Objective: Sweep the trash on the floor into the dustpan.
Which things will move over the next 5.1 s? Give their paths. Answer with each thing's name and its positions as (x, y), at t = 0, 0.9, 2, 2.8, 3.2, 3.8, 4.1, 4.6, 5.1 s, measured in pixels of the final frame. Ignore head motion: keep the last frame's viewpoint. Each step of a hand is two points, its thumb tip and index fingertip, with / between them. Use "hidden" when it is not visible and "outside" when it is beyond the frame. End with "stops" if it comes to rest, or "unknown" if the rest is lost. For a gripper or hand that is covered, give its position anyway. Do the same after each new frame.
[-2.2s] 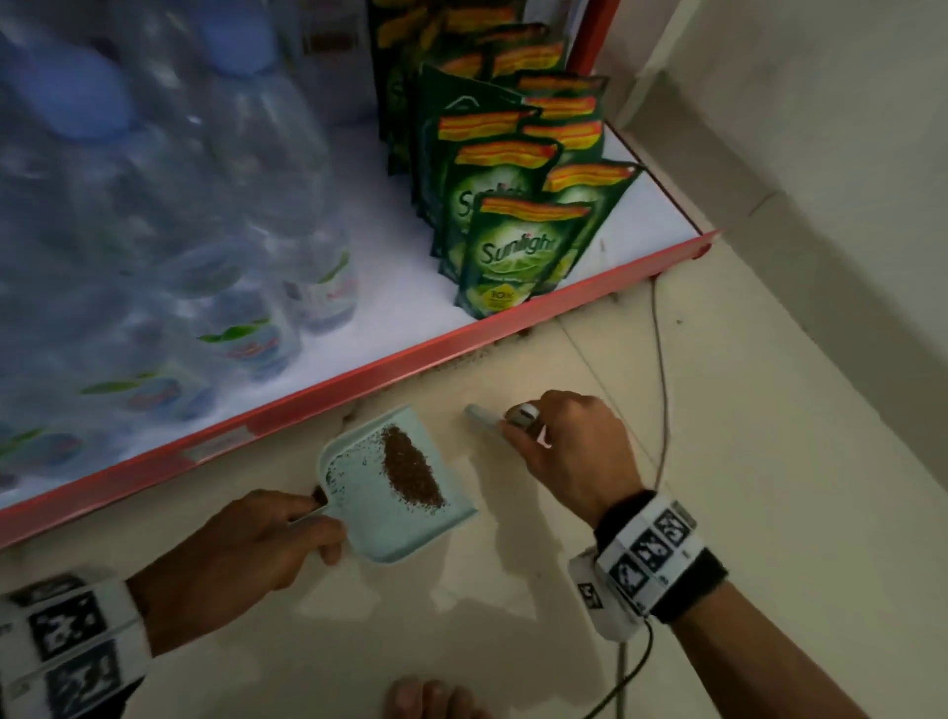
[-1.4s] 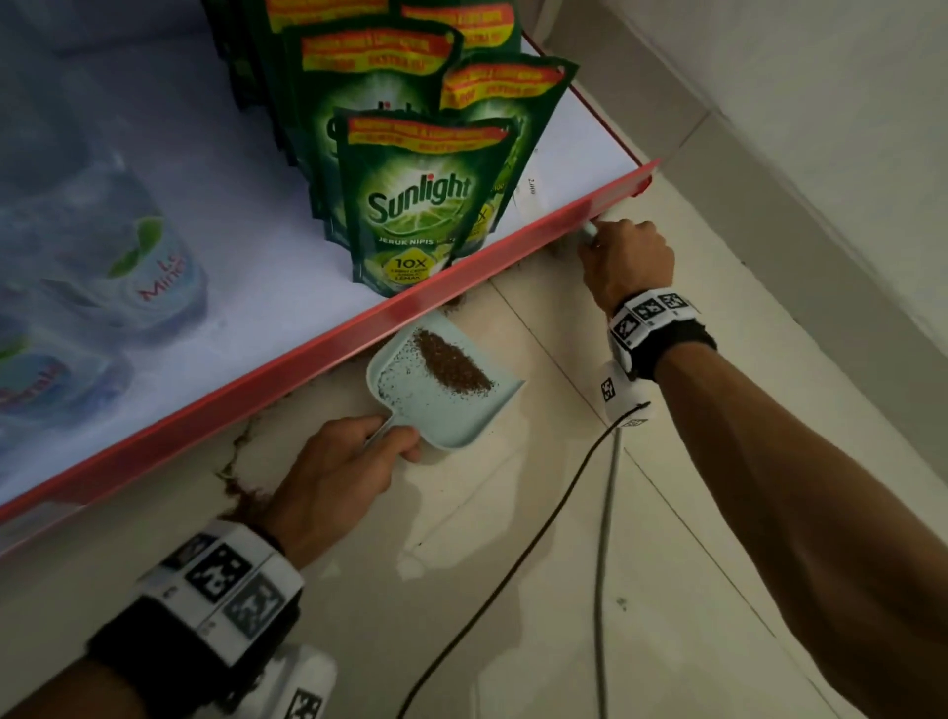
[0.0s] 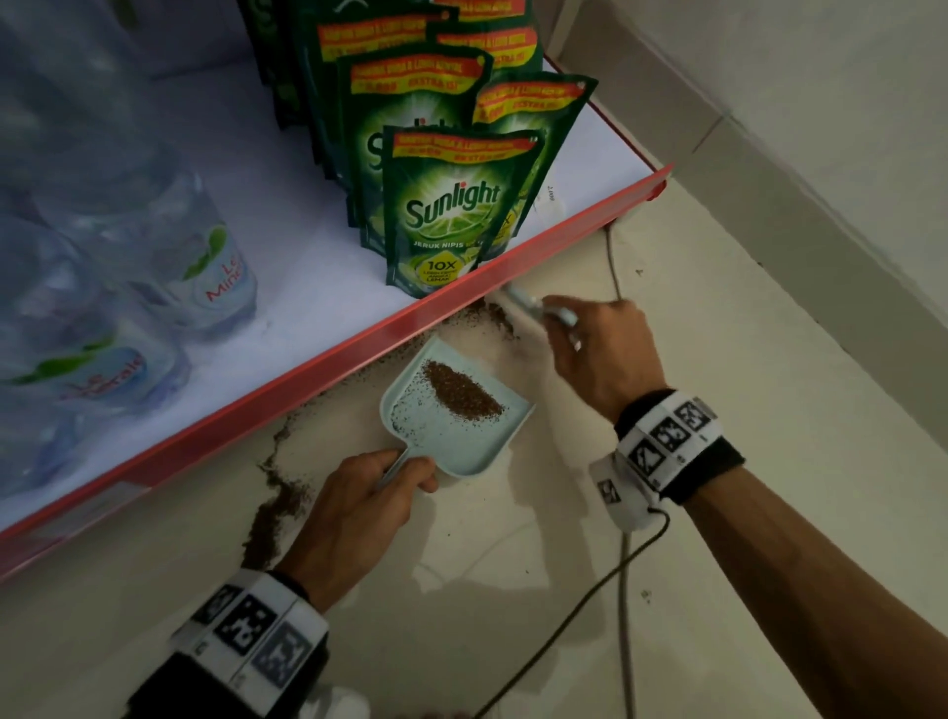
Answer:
light blue dustpan: (453, 409) (443, 405) (443, 406) (457, 411) (453, 414) (442, 422) (441, 426) stops
small light blue hand brush: (533, 307) (576, 261) (571, 266) (583, 258) (565, 309) (549, 286) (500, 337) (514, 295) (530, 286)
pile of brown granular debris: (486, 314) (483, 324) (483, 324) (483, 324) (483, 324) (483, 324) (472, 330) stops
left hand: (425, 460)/(433, 482) (417, 456)/(426, 483) (417, 457)/(425, 486) (429, 464)/(437, 490) (426, 467)/(432, 491) (413, 474)/(421, 499) (416, 474)/(421, 502) (414, 480)/(414, 510) (410, 478)/(411, 516)
right hand: (554, 312)/(543, 324) (586, 259)/(564, 253) (590, 278)/(572, 270) (608, 282)/(583, 269) (594, 331)/(571, 316) (573, 302)/(559, 303) (515, 350)/(515, 368) (527, 296)/(506, 284) (542, 291)/(521, 280)

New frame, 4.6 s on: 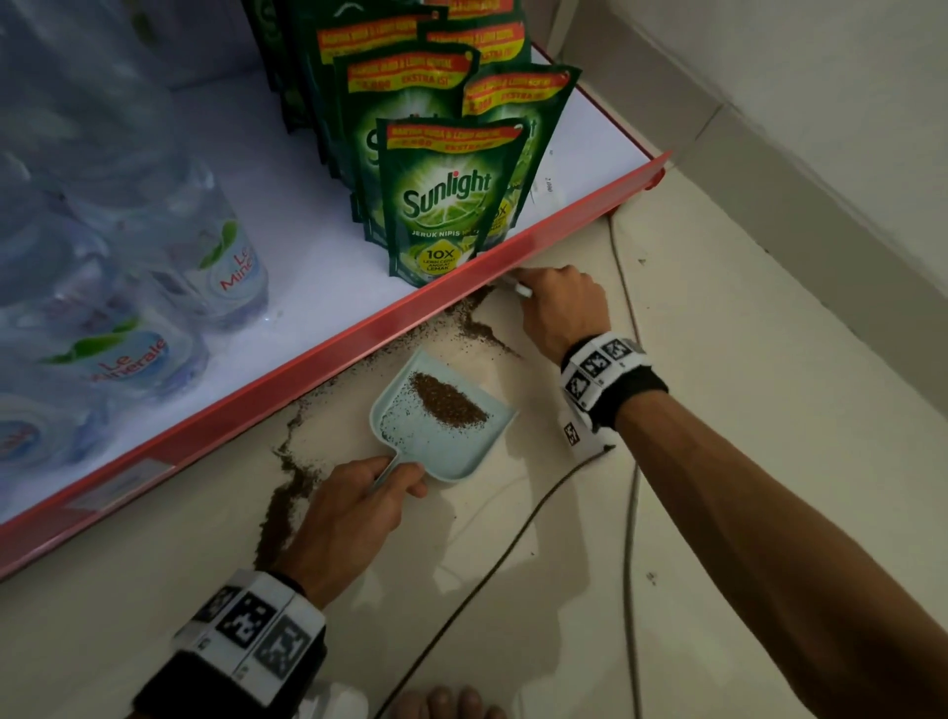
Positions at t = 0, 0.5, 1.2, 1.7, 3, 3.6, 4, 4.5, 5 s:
light blue dustpan: (440, 418) (441, 417) (435, 421) (431, 445) (388, 486) (344, 509) (316, 526) (292, 558) (271, 525)
small light blue hand brush: (515, 285) (531, 276) (480, 319) (485, 349) (451, 333) (467, 338) (400, 424) (408, 453) (392, 378)
pile of brown granular debris: (474, 322) (474, 322) (462, 325) (451, 319) (423, 348) (410, 366) (366, 412) (354, 421) (369, 420)
left hand: (419, 462)/(420, 491) (416, 460)/(418, 497) (410, 470)/(415, 504) (407, 494)/(416, 517) (348, 535)/(344, 578) (309, 573)/(293, 627) (275, 596)/(272, 637) (250, 629)/(256, 677) (237, 599)/(247, 642)
right hand: (528, 285)/(507, 274) (543, 280)/(522, 271) (501, 325)/(476, 312) (499, 363)/(483, 355) (479, 349)/(444, 327) (487, 355)/(444, 314) (427, 444)/(394, 415) (428, 474)/(406, 457) (422, 399)/(385, 377)

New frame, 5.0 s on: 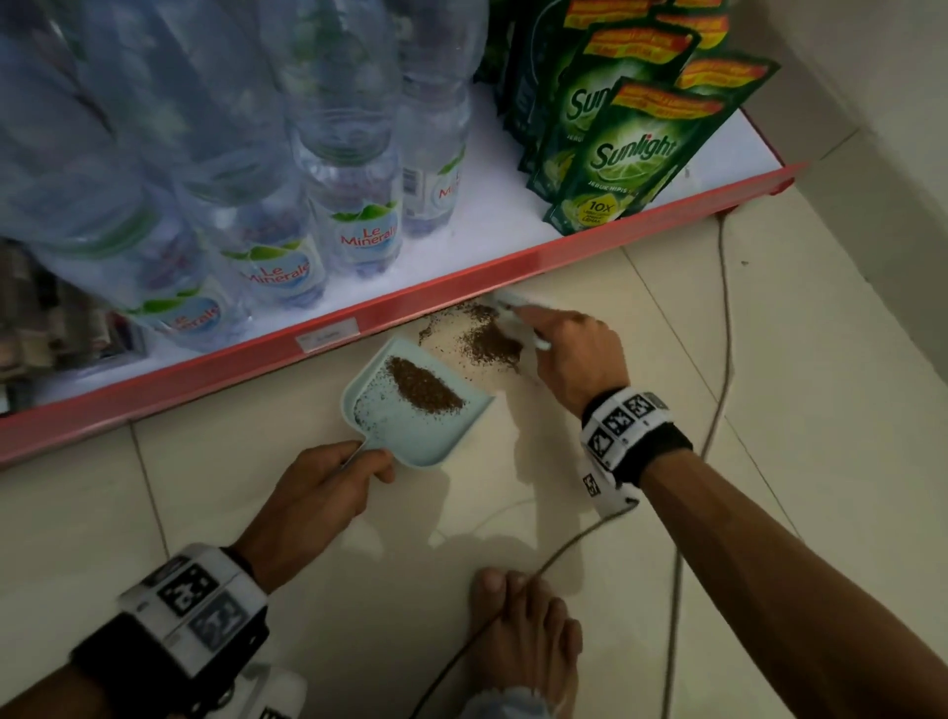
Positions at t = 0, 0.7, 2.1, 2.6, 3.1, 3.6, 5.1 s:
light blue dustpan: (413, 402) (366, 431) (336, 467) (329, 460) (353, 470) (357, 471) hidden
small light blue hand brush: (518, 311) (457, 333) (503, 334) (496, 336) (506, 320) (530, 302) (454, 349)
pile of brown granular debris: (490, 342) (426, 371) (475, 350) (440, 374) stops
left hand: (381, 451)/(384, 485) (334, 488)/(348, 524) (304, 523)/(310, 555) (303, 514)/(307, 552) (324, 526)/(334, 566) (335, 526)/(338, 565) unknown
right hand: (541, 334)/(511, 309) (485, 350)/(442, 320) (531, 347)/(514, 323) (519, 357)/(499, 328) (537, 336)/(503, 310) (569, 311)/(527, 287) (494, 360)/(459, 342)

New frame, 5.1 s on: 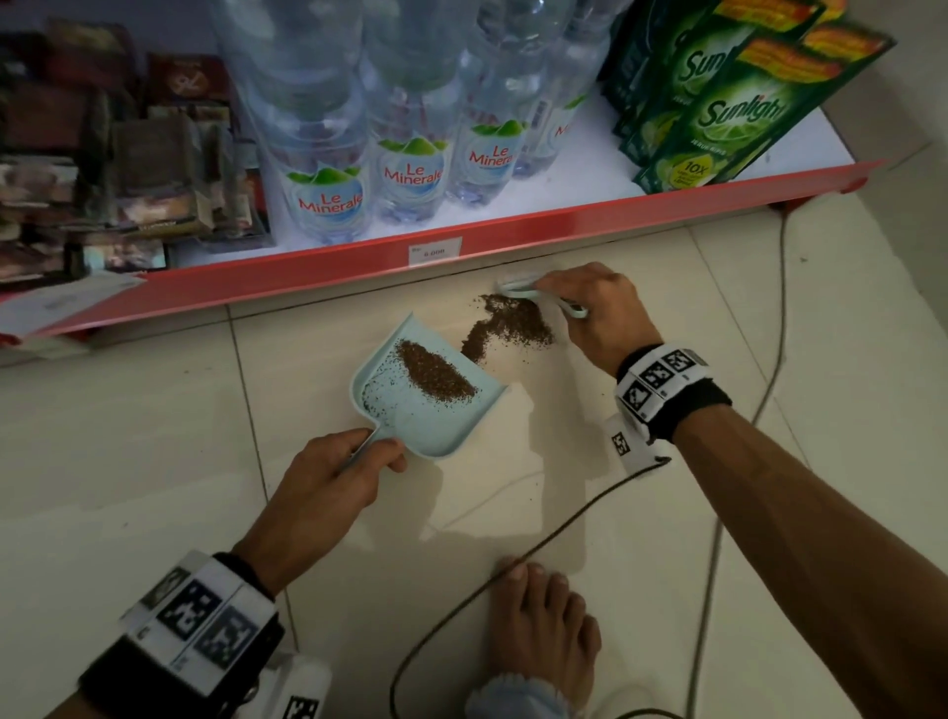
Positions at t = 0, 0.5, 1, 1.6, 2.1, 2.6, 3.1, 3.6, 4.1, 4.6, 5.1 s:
light blue dustpan: hidden hidden (416, 387) (414, 391) (403, 394) (398, 398) (406, 397) (414, 393) (419, 392) (407, 393) (396, 393)
small light blue hand brush: (533, 292) (524, 278) (532, 276) (547, 268) (563, 260) (522, 292) (520, 307) (542, 323) (535, 335) (532, 274) (490, 295)
pile of brown granular debris: (512, 320) (510, 320) (510, 320) (510, 320) (510, 320) (510, 322) (507, 327) (505, 329) (495, 328) stops
right hand: (570, 306)/(539, 286) (569, 301)/(537, 273) (570, 302)/(539, 268) (561, 277)/(530, 250) (574, 269)/(554, 257) (540, 291)/(517, 279) (549, 312)/(521, 295) (569, 332)/(544, 312) (553, 352)/(538, 350) (559, 295)/(522, 264) (508, 293)/(487, 287)

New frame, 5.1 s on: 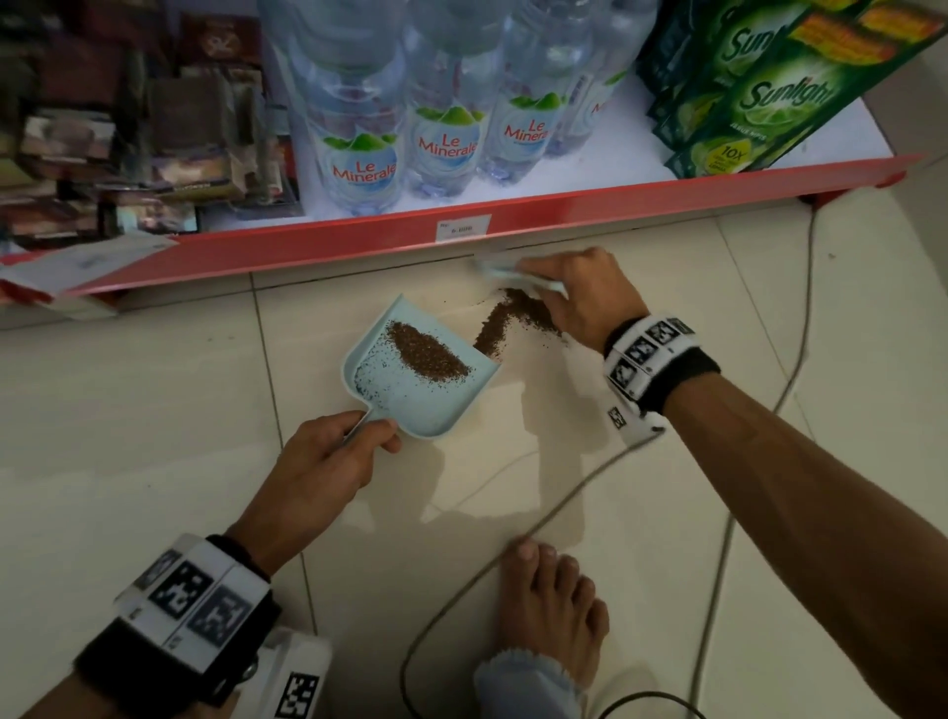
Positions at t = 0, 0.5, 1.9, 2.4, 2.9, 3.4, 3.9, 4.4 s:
light blue dustpan: (418, 369) (387, 374) (357, 388) (364, 383) (333, 395) (330, 435) (340, 435) (400, 406)
small light blue hand brush: (514, 276) (501, 287) (481, 323) (487, 306) (511, 322) (497, 334) (460, 356) (524, 342)
pile of brown granular debris: (517, 311) (503, 317) (486, 345) (490, 331) (500, 341) (512, 329) (524, 317) (536, 304)
left hand: (386, 419)/(391, 453) (357, 429)/(365, 464) (327, 444)/(336, 482) (332, 443)/(342, 479) (304, 453)/(315, 491) (295, 491)/(305, 532) (304, 491)/(315, 531) (362, 460)/(368, 499)
right hand: (532, 275)/(511, 268) (517, 287)/(497, 274) (526, 329)/(484, 315) (518, 305)/(480, 295) (546, 324)/(516, 318) (533, 333)/(504, 331) (473, 343)/(474, 330) (537, 337)/(539, 325)

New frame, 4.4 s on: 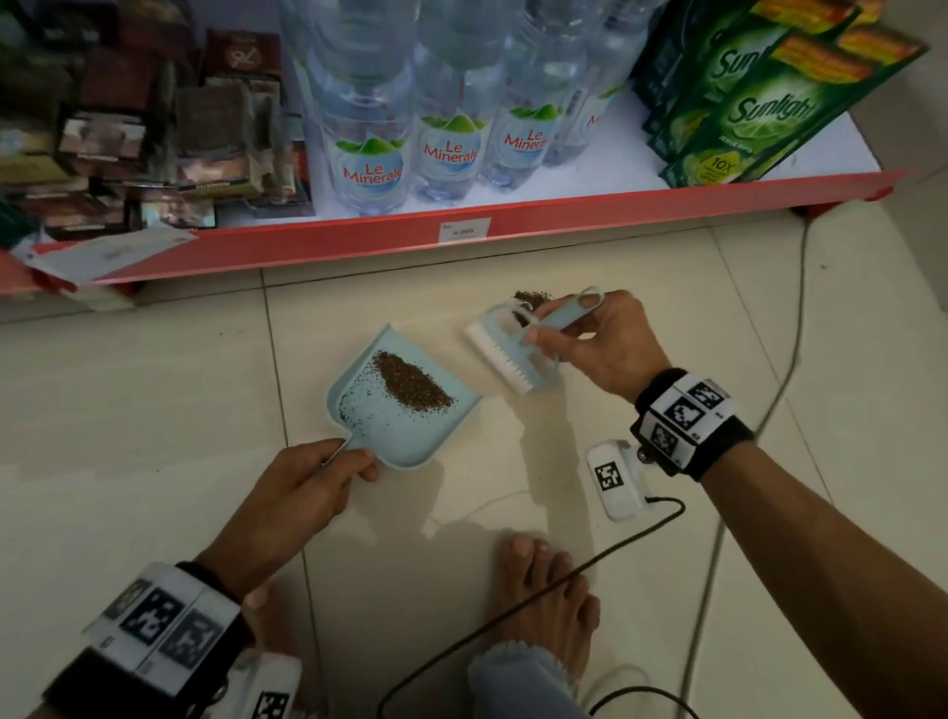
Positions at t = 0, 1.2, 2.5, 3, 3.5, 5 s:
light blue dustpan: (401, 399) (434, 380) (431, 371) (450, 378) (462, 374) (505, 353)
small light blue hand brush: (521, 341) (628, 250) (538, 290) (612, 265) (614, 275) (559, 287)
pile of brown granular debris: (530, 302) (530, 302) (544, 315) (541, 312) (541, 312) (521, 335)
left hand: (363, 449)/(368, 487) (396, 426)/(399, 460) (394, 417)/(398, 451) (415, 420)/(417, 455) (434, 407)/(434, 442) (481, 376)/(483, 405)
right hand: (534, 336)/(537, 325) (638, 256)/(637, 254) (556, 307)/(538, 293) (615, 264)/(612, 268) (625, 262)/(621, 268) (577, 294)/(569, 284)

